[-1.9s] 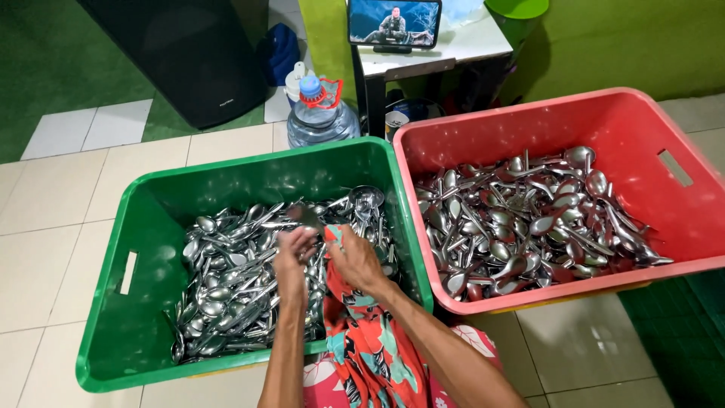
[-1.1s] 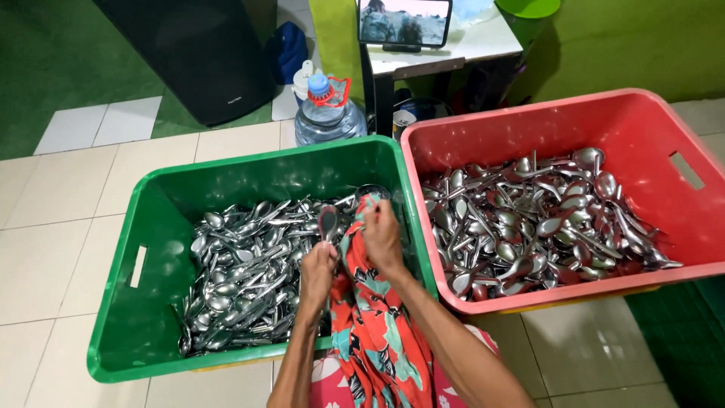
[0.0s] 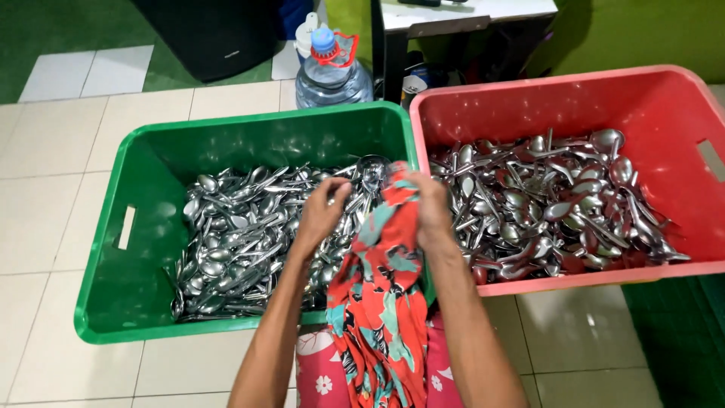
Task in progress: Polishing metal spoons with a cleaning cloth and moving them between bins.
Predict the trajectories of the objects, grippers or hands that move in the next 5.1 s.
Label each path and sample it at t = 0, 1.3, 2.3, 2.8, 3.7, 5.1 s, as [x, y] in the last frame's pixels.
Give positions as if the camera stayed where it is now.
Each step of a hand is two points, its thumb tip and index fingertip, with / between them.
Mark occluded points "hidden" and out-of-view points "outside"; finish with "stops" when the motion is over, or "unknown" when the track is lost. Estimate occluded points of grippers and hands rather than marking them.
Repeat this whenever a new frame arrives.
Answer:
red and teal floral cloth: [379, 289] [401, 261] [396, 268] [381, 293] [379, 306] [379, 316]
metal spoon: hidden hidden hidden [316, 199] [336, 192] [347, 207]
left hand: [347, 188]/[348, 190] [356, 201]/[352, 200] [310, 198]/[306, 193] [307, 221]/[320, 222] [326, 213]/[336, 217] [340, 223]/[345, 235]
right hand: [404, 172]/[402, 172] [479, 157]/[475, 158] [448, 155]/[445, 158] [394, 169]/[395, 168] [372, 189]/[371, 183] [363, 196]/[364, 193]

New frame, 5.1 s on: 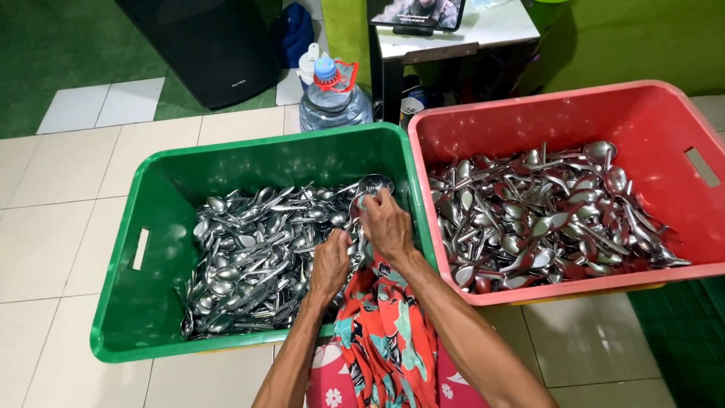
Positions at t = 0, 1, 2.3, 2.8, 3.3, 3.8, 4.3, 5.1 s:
red and teal floral cloth: [385, 326] [385, 328] [384, 328] [385, 328] [384, 326] [384, 303] [384, 280] [388, 323]
metal spoon: [351, 221] [354, 223] [354, 223] [354, 222] [351, 221] [328, 210] [325, 202] [358, 228]
left hand: [344, 236]/[350, 248] [345, 240]/[353, 251] [346, 240]/[353, 252] [348, 241]/[354, 252] [343, 238]/[348, 250] [322, 229]/[331, 235] [320, 225]/[328, 230] [360, 242]/[364, 249]
right hand: [366, 211]/[367, 207] [364, 216]/[365, 210] [368, 211]/[369, 208] [363, 211]/[362, 202] [363, 210]/[363, 207] [396, 192]/[392, 190] [418, 187]/[411, 183] [361, 201]/[364, 212]

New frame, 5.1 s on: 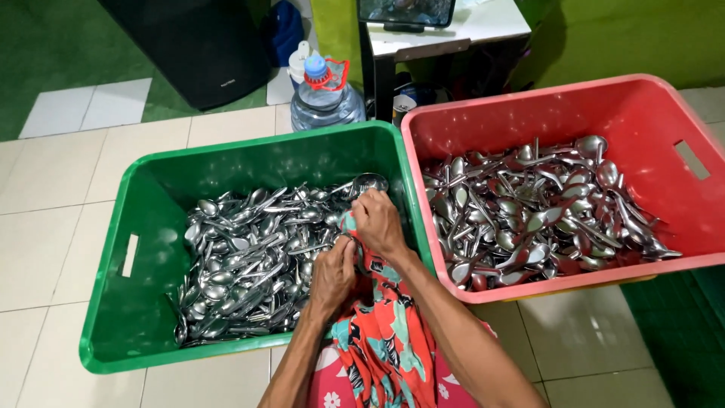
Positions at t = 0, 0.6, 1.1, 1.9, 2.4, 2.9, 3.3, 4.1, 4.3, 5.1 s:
red and teal floral cloth: [383, 326] [383, 309] [382, 327] [380, 297] [378, 325] [382, 312] [381, 312] [369, 329] [371, 333] [379, 321]
metal spoon: [350, 231] [359, 232] [349, 225] [360, 224] [349, 204] [371, 190] [361, 194] [316, 218] [311, 214] [340, 222]
left hand: [352, 245]/[356, 253] [353, 246]/[355, 260] [341, 240]/[346, 252] [346, 244]/[350, 256] [351, 241]/[345, 218] [369, 264]/[366, 259] [333, 219]/[329, 202] [306, 205]/[326, 200] [310, 213]/[325, 210] [333, 233]/[350, 243]
right hand: [352, 203]/[356, 215] [396, 179]/[384, 199] [346, 207]/[361, 206] [388, 180]/[400, 179] [343, 211]/[344, 215] [367, 191]/[369, 195] [357, 204]/[356, 213] [338, 241]/[345, 254] [339, 242]/[349, 252] [356, 206]/[362, 184]

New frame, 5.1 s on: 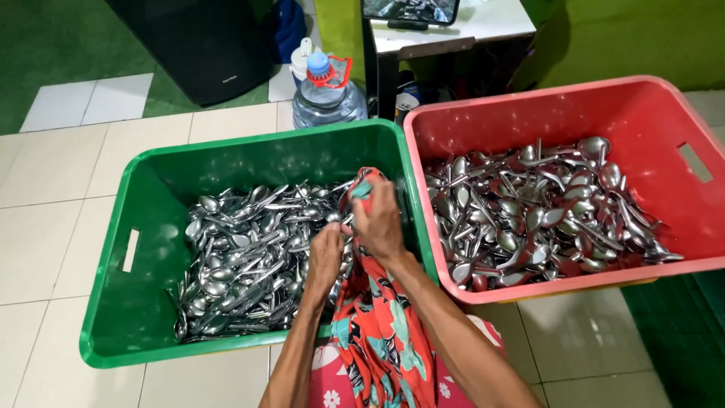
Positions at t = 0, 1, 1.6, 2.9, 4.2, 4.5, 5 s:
red and teal floral cloth: [379, 317] [383, 306] [382, 305] [380, 302] [378, 327] [373, 329] [372, 337]
metal spoon: [343, 219] [361, 226] [342, 212] [337, 216] [358, 207] [336, 224] [308, 242]
left hand: [337, 229]/[353, 240] [354, 241]/[357, 253] [335, 230]/[344, 237] [331, 229]/[346, 234] [337, 230]/[343, 251] [334, 209]/[349, 208] [280, 208]/[299, 208]
right hand: [360, 203]/[367, 181] [392, 179]/[388, 187] [390, 186]/[389, 184] [387, 190]/[383, 189] [355, 209]/[357, 218] [334, 235]/[334, 242] [334, 265]/[335, 276]

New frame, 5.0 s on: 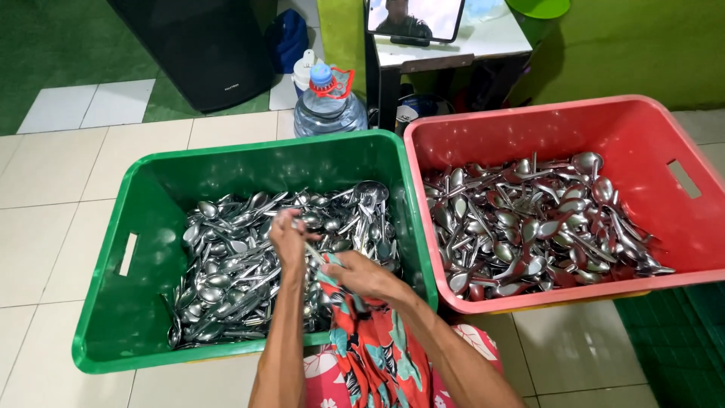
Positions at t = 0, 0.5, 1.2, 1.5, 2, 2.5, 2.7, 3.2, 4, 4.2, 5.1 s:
red and teal floral cloth: [372, 343] [374, 343] [368, 332] [372, 324] [376, 332] [373, 335] [374, 334] [375, 311] [369, 334] [369, 336] [368, 342]
metal spoon: [308, 247] [331, 221] [326, 206] [297, 189] [335, 235] [341, 227] [347, 227] [343, 224] [330, 223] [322, 231] [274, 252]
left hand: [281, 213]/[300, 213] [317, 199]/[333, 210] [333, 212]/[350, 210] [300, 204]/[318, 207] [332, 240]/[338, 248] [344, 244]/[351, 248] [344, 244]/[352, 247] [340, 238]/[352, 242] [324, 224]/[337, 218] [313, 221]/[326, 213] [229, 224]/[248, 217]
right hand: [335, 270]/[335, 281] [332, 243]/[334, 221] [339, 236]/[344, 244] [357, 225]/[351, 227] [353, 215]/[354, 200] [354, 220]/[355, 212] [361, 218]/[364, 206] [377, 206]/[374, 203] [328, 239]/[338, 253] [326, 250]/[336, 265] [325, 271]/[328, 267]

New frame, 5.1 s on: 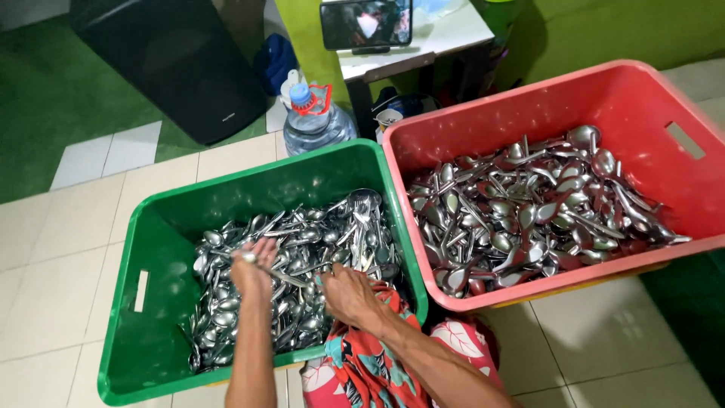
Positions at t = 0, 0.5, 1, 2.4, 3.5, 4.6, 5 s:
red and teal floral cloth: [372, 351] [373, 351] [374, 321] [375, 309] [379, 347] [379, 346] [382, 336]
metal spoon: hidden hidden hidden [307, 239] [335, 248] [334, 247] [340, 241]
left hand: [228, 252]/[247, 242] [312, 195]/[328, 189] [311, 249]/[314, 249] [308, 252]/[308, 247] [333, 258]/[342, 268] stops
right hand: [321, 286]/[325, 282] [341, 261]/[340, 258] [405, 213]/[398, 211] [389, 204]/[390, 198] [340, 235]/[338, 228] [339, 235]/[337, 231] [360, 218]/[359, 216]

